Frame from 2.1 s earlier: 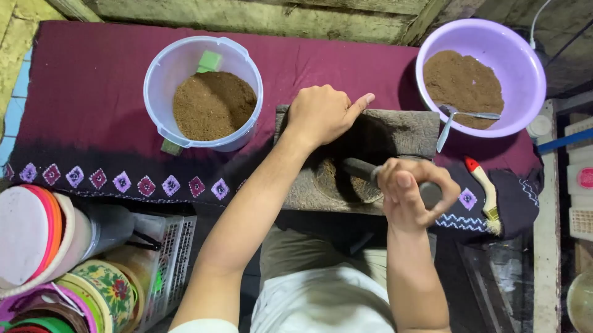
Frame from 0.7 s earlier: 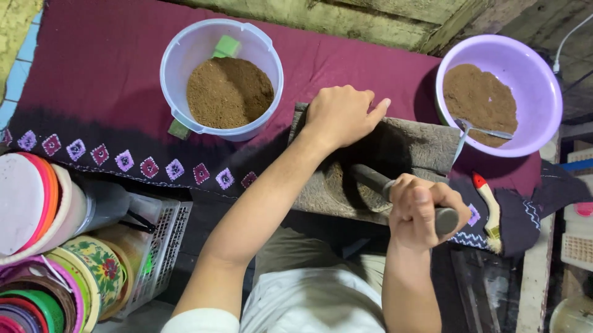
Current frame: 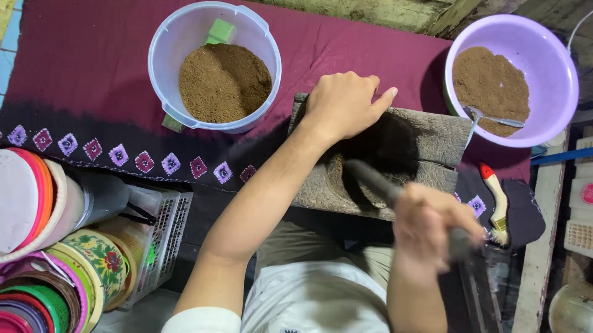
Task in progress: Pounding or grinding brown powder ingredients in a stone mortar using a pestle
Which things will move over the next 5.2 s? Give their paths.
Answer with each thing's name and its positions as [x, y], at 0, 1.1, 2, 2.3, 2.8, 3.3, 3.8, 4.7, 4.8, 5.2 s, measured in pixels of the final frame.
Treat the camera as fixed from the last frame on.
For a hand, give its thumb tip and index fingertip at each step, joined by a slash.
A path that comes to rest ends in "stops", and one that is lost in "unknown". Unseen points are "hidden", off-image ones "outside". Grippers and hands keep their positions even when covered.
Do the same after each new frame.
dark grey pestle: [397, 197] [402, 190] [404, 180] [408, 194] [409, 202] [401, 185] [420, 203] [450, 224] [416, 202] [408, 205]
left hand: [395, 92]/[370, 96] [390, 86]/[364, 100] [376, 75]/[340, 106] [374, 81]/[344, 105] [374, 80]/[343, 101] [373, 77]/[343, 96] [374, 82]/[347, 86] [373, 88]/[348, 84] [374, 88]/[348, 86] [377, 91]/[350, 90]
right hand: [448, 233]/[437, 255] [440, 195]/[432, 223] [441, 179]/[447, 205] [461, 227]/[455, 245] [460, 229]/[478, 250] [436, 186]/[436, 209] [472, 256]/[476, 259] [564, 295]/[547, 294] [505, 247]/[500, 255] [444, 232]/[439, 254]

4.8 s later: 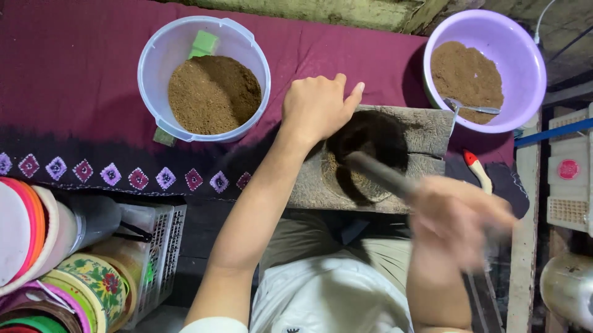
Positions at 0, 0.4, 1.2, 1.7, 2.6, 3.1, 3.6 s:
dark grey pestle: [412, 191] [405, 195] [396, 183] [389, 175] [399, 175] [422, 195] [409, 185]
right hand: [497, 224]/[493, 233] [441, 217]/[437, 238] [431, 196]/[430, 218] [418, 176]/[423, 196] [431, 177]/[433, 203] [487, 234]/[479, 245] [449, 205]/[467, 226]

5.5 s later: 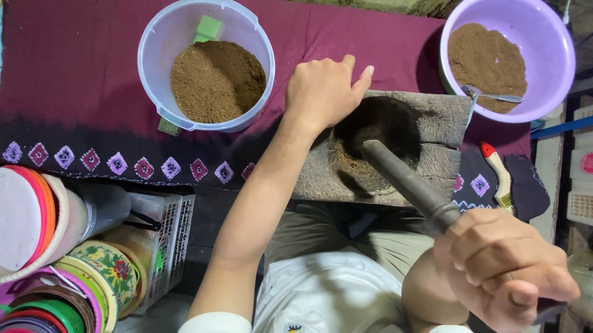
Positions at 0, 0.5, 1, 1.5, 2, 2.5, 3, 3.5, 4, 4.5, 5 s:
dark grey pestle: [435, 209] [405, 179] [399, 170] [428, 197] [414, 171] [432, 182] [420, 191] [411, 164] [433, 206] [412, 189] [413, 181]
left hand: [370, 69]/[346, 62] [370, 68]/[345, 67] [369, 65]/[338, 88] [371, 67]/[336, 94] [370, 68]/[335, 96] [371, 70]/[337, 91] stops
right hand: [519, 281]/[514, 282] [444, 195]/[443, 213] [431, 178]/[432, 199] [479, 239]/[496, 258] [453, 177]/[447, 200] [480, 207]/[475, 229] [462, 221]/[457, 241] [447, 159]/[447, 184] [489, 255]/[499, 273] [451, 217]/[441, 235] [448, 197]/[443, 213]

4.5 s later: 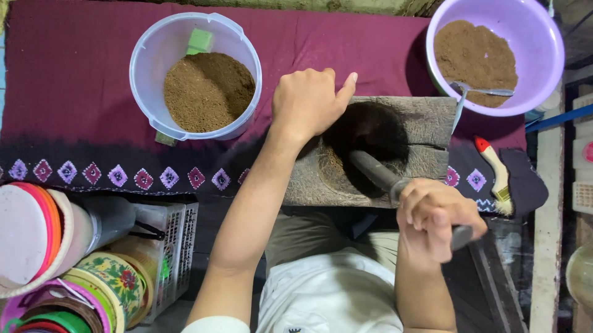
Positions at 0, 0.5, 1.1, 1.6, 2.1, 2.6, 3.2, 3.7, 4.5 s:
dark grey pestle: [397, 189] [399, 180] [410, 211] [394, 189] [397, 172] [406, 207] [388, 183] [390, 173] [390, 168]
right hand: [436, 214]/[429, 233] [433, 195]/[430, 210] [463, 261]/[458, 273] [430, 211]/[420, 230] [428, 178]/[427, 205] [450, 253]/[441, 268] [407, 207]/[406, 230] [411, 184]/[414, 206] [420, 173]/[417, 201]

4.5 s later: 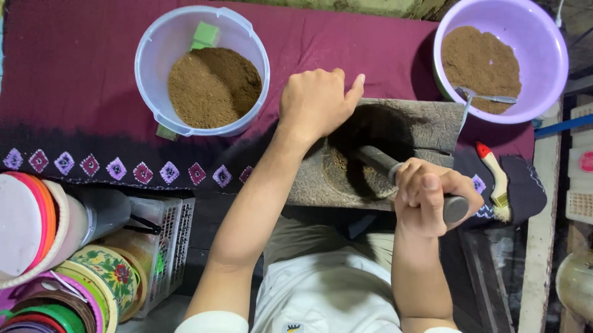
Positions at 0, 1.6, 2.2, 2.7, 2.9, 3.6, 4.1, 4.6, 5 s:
dark grey pestle: [397, 172] [397, 182] [420, 218] [401, 196] [424, 218] [421, 223] [401, 195] [419, 221] [410, 138]
left hand: [366, 82]/[335, 94] [362, 79]/[332, 97] [364, 79]/[332, 97] [368, 82]/[335, 94] [363, 82]/[332, 97] [363, 80]/[333, 98] [364, 77]/[332, 96] [362, 79]/[332, 100] [401, 125]/[389, 107]
right hand: [427, 178]/[422, 205] [424, 195]/[423, 217] [464, 283]/[451, 282] [427, 225]/[419, 242] [473, 295]/[460, 292] [452, 293]/[451, 294] [409, 215]/[411, 233] [420, 251]/[435, 258] [434, 140]/[451, 49]

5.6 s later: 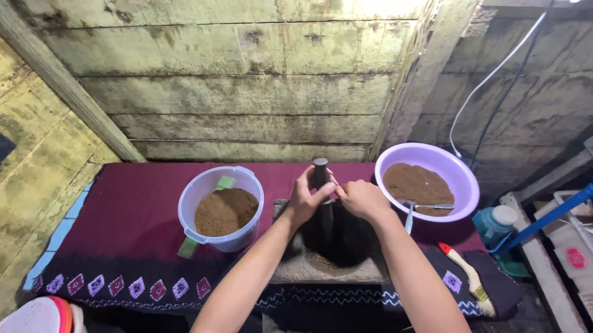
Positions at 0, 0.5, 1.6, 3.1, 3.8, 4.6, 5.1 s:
dark grey pestle: [324, 202] [312, 228] [336, 227] [330, 224] [327, 225] [334, 239] [336, 230]
left hand: [335, 186]/[331, 175] [343, 202]/[331, 225] [362, 202]/[352, 222] [362, 204]/[348, 225] [359, 203]/[344, 225] [366, 214]/[349, 233] [366, 212]/[348, 226]
right hand: [334, 184]/[350, 206] [330, 188]/[348, 208] [341, 203]/[339, 197] [345, 211]/[339, 194] [342, 213]/[339, 194] [339, 213]/[340, 195] [346, 211]/[340, 197]

